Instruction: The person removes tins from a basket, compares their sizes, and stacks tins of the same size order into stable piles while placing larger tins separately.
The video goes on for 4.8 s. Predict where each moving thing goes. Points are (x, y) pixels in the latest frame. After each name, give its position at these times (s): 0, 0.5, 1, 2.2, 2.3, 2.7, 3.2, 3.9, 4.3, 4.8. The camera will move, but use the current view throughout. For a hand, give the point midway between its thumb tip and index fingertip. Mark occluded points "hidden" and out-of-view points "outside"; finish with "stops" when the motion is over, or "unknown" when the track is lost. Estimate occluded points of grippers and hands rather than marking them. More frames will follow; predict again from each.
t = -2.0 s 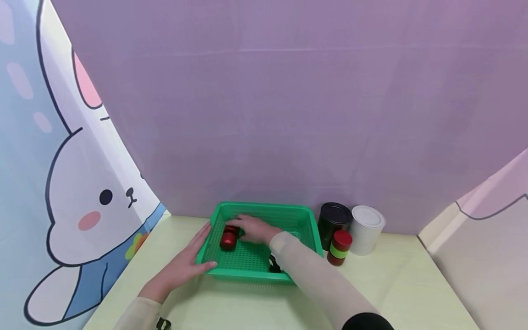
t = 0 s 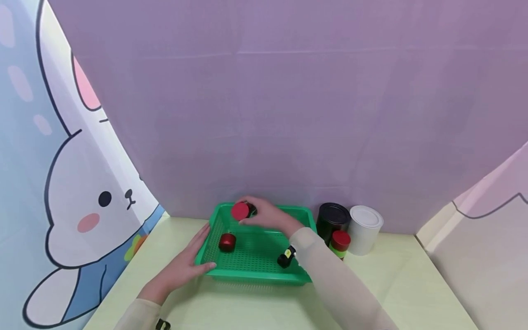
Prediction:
short dark jar with red lid: (243, 212) (261, 211) (286, 211) (332, 226) (335, 226) (342, 228) (343, 231) stops
right hand: (235, 215) (251, 214) (279, 212) (326, 224) (329, 224) (338, 227) (339, 231) stops

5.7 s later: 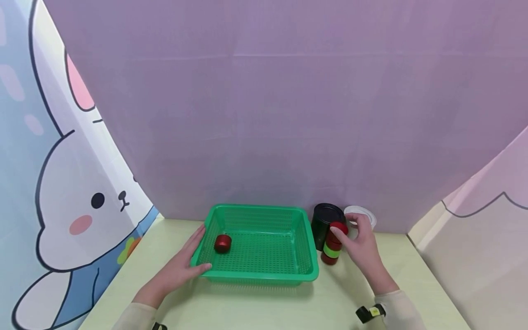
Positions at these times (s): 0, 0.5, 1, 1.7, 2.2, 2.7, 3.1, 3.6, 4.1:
right hand: (339, 223) (316, 224) (286, 228) (255, 227) (237, 228) (229, 225) (224, 230) (223, 237) (220, 243)

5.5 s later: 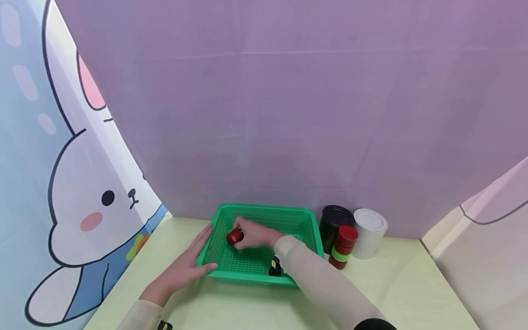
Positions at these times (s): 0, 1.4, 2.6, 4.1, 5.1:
small rounded shiny red tin: (235, 237) (249, 223) (299, 221) (347, 227) (349, 228)
right hand: (231, 240) (242, 226) (291, 222) (343, 227) (345, 228)

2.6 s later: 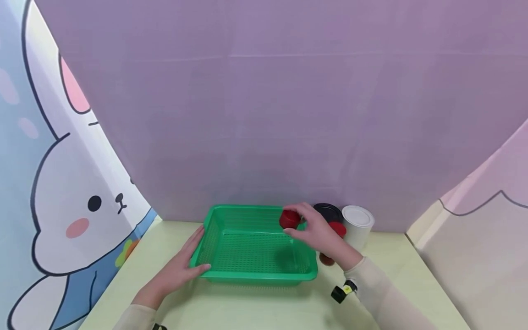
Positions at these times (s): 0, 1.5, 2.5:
small rounded shiny red tin: (290, 219) (336, 224) (338, 225)
right hand: (282, 221) (332, 224) (334, 224)

